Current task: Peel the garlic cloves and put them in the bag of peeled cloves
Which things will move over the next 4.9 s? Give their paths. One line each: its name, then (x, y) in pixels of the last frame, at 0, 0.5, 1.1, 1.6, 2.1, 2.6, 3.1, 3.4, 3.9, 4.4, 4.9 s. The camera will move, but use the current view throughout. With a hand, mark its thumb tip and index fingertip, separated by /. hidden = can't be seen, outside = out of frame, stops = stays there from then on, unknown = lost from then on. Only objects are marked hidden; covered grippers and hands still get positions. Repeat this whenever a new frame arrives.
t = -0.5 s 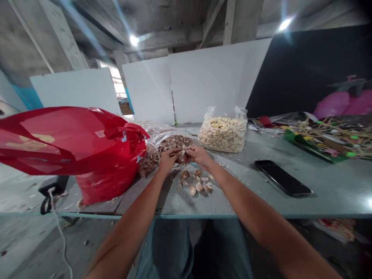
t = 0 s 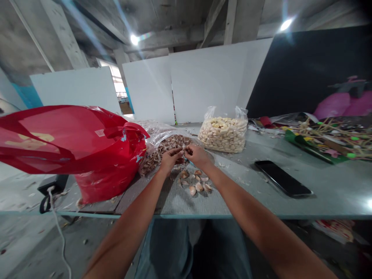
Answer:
small garlic clove: (183, 150) (182, 152) (180, 151) (181, 152) (220, 110) hidden hidden hidden hidden hidden hidden
left hand: (185, 153)/(183, 149) (186, 155)/(183, 152) (184, 153)/(180, 150) (184, 154)/(181, 151) (178, 148)/(179, 151) (171, 146)/(174, 146) (182, 151)/(183, 150) (184, 152)/(186, 150) (185, 154)/(185, 151) (184, 152)/(183, 147) (182, 155)/(182, 147)
right hand: (185, 153)/(184, 153) (187, 151)/(185, 150) (187, 147)/(186, 146) (184, 150)/(182, 151) (220, 111)/(219, 109) (189, 162)/(182, 153) (181, 156)/(181, 155) (182, 156)/(181, 152) (184, 156)/(179, 148) (184, 150)/(179, 145) (183, 154)/(181, 153)

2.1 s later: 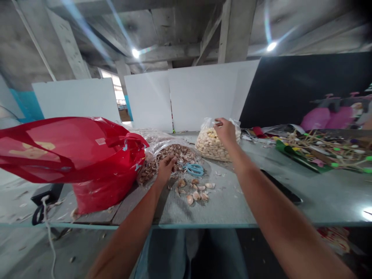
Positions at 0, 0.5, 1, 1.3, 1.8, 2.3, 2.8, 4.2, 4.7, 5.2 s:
left hand: (177, 158)/(178, 160) (170, 155)/(172, 156) (181, 161)/(181, 159) (182, 161)/(184, 159) (183, 163)/(183, 160) (182, 162)/(181, 156) (181, 164)/(181, 156) (182, 165)/(180, 155) (186, 164)/(185, 158) (182, 161)/(182, 155)
right hand: (215, 124)/(215, 121) (187, 172)/(181, 163) (179, 165)/(179, 164) (180, 165)/(179, 162) (182, 165)/(177, 157) (182, 159)/(177, 154) (182, 163)/(180, 163) (183, 162)/(182, 165) (190, 157)/(190, 157) (188, 159)/(187, 158)

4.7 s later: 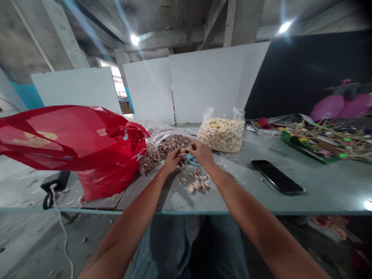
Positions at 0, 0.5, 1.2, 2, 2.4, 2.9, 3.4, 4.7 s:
left hand: (187, 154)/(186, 148) (182, 150)/(183, 145) (186, 154)/(186, 157) (185, 153)/(186, 153) (181, 151)/(182, 149) (185, 154)/(180, 151) (184, 155)/(184, 151) (178, 147)/(177, 145)
right hand: (191, 147)/(191, 147) (189, 149)/(188, 148) (197, 141)/(195, 143) (183, 154)/(180, 152) (192, 149)/(189, 148) (184, 152)/(181, 151) (183, 151)/(181, 150) (188, 147)/(186, 147)

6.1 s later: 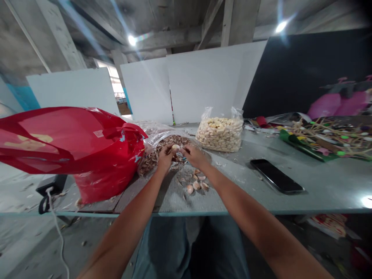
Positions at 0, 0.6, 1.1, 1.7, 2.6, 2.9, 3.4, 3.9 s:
plump garlic clove: (176, 147) (179, 148) (179, 150) (178, 150) (177, 154) (178, 155) (174, 150) (177, 152)
left hand: (178, 149)/(175, 147) (181, 151)/(180, 148) (183, 154)/(183, 148) (182, 154)/(181, 148) (181, 158)/(181, 156) (183, 160)/(180, 158) (177, 150)/(178, 151) (181, 155)/(181, 148)
right hand: (180, 150)/(181, 154) (182, 149)/(186, 155) (183, 150)/(188, 156) (186, 149)/(181, 148) (179, 155)/(178, 154) (180, 156)/(181, 156) (189, 142)/(190, 144) (180, 152)/(181, 151)

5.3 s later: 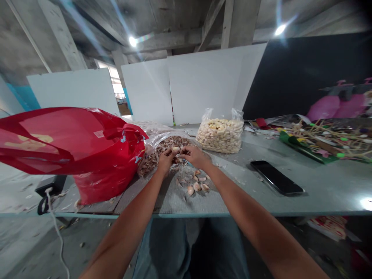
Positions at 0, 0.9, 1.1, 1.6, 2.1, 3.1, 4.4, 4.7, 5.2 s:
left hand: (178, 150)/(178, 148) (173, 148)/(170, 146) (177, 151)/(174, 147) (181, 155)/(174, 153) (183, 156)/(180, 154) (181, 155)/(179, 148) (180, 154)/(179, 151) stops
right hand: (178, 156)/(180, 156) (183, 153)/(179, 152) (181, 152)/(179, 150) (183, 153)/(180, 153) (185, 150)/(183, 150) (183, 152)/(180, 153) stops

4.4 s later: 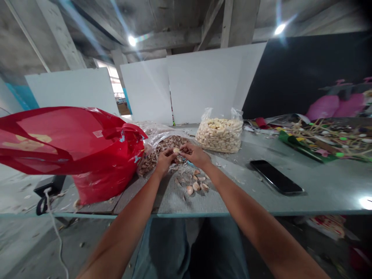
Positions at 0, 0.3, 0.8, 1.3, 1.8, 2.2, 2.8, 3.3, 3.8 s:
right hand: (180, 154)/(179, 151) (180, 155)/(181, 154) (180, 152)/(182, 151) (180, 154)/(180, 154) (181, 155)/(182, 155) (182, 151)/(180, 148) (184, 151)/(181, 150) (186, 149)/(183, 149) (183, 151)/(180, 151)

